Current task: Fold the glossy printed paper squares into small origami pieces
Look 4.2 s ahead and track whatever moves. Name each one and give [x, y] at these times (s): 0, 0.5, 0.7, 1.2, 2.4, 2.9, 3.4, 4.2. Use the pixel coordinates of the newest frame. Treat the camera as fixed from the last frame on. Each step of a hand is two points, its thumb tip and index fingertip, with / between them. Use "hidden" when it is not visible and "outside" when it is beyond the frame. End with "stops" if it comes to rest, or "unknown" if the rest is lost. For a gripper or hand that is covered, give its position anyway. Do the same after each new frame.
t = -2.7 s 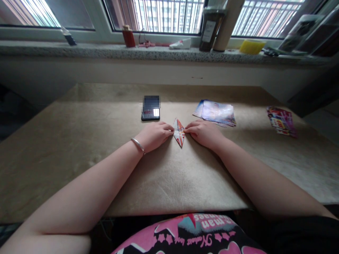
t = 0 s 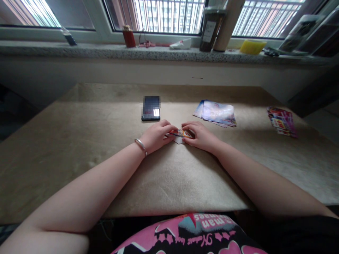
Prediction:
left hand: [174, 137]/[177, 131] [174, 138]/[178, 128] [175, 139]/[179, 130] [176, 137]/[180, 131] [177, 144]/[178, 142] [172, 133]/[172, 133] [176, 136]/[177, 138] [175, 136]/[173, 136]
right hand: [184, 139]/[181, 132] [184, 140]/[183, 134] [184, 140]/[179, 131] [184, 141]/[184, 138] [182, 145]/[182, 141] [184, 138]/[179, 136] [183, 136]/[182, 133] [182, 134]/[182, 128]

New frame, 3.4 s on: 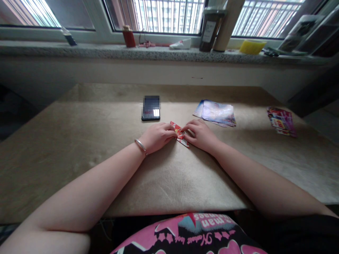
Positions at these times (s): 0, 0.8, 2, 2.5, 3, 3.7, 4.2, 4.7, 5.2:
left hand: [176, 136]/[177, 138] [175, 136]/[173, 135] [175, 134]/[177, 124] [175, 133]/[176, 132] [173, 130]/[176, 131] [173, 133]/[177, 134] [172, 134]/[175, 135] [167, 135]/[173, 135] [175, 140]/[184, 138]

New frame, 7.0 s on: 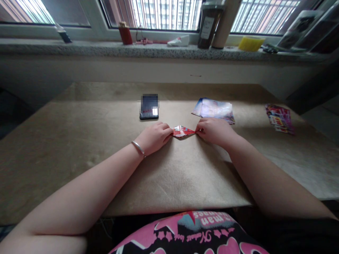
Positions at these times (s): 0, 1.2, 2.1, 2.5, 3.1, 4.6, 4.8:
left hand: [171, 135]/[171, 135] [174, 136]/[178, 135] [176, 135]/[174, 135] [178, 136]/[173, 136] [177, 136]/[174, 135] [175, 137]/[179, 136] [175, 137]/[178, 136]
right hand: [199, 131]/[198, 133] [184, 136]/[183, 138] [179, 137]/[179, 138] [181, 136]/[181, 138] stops

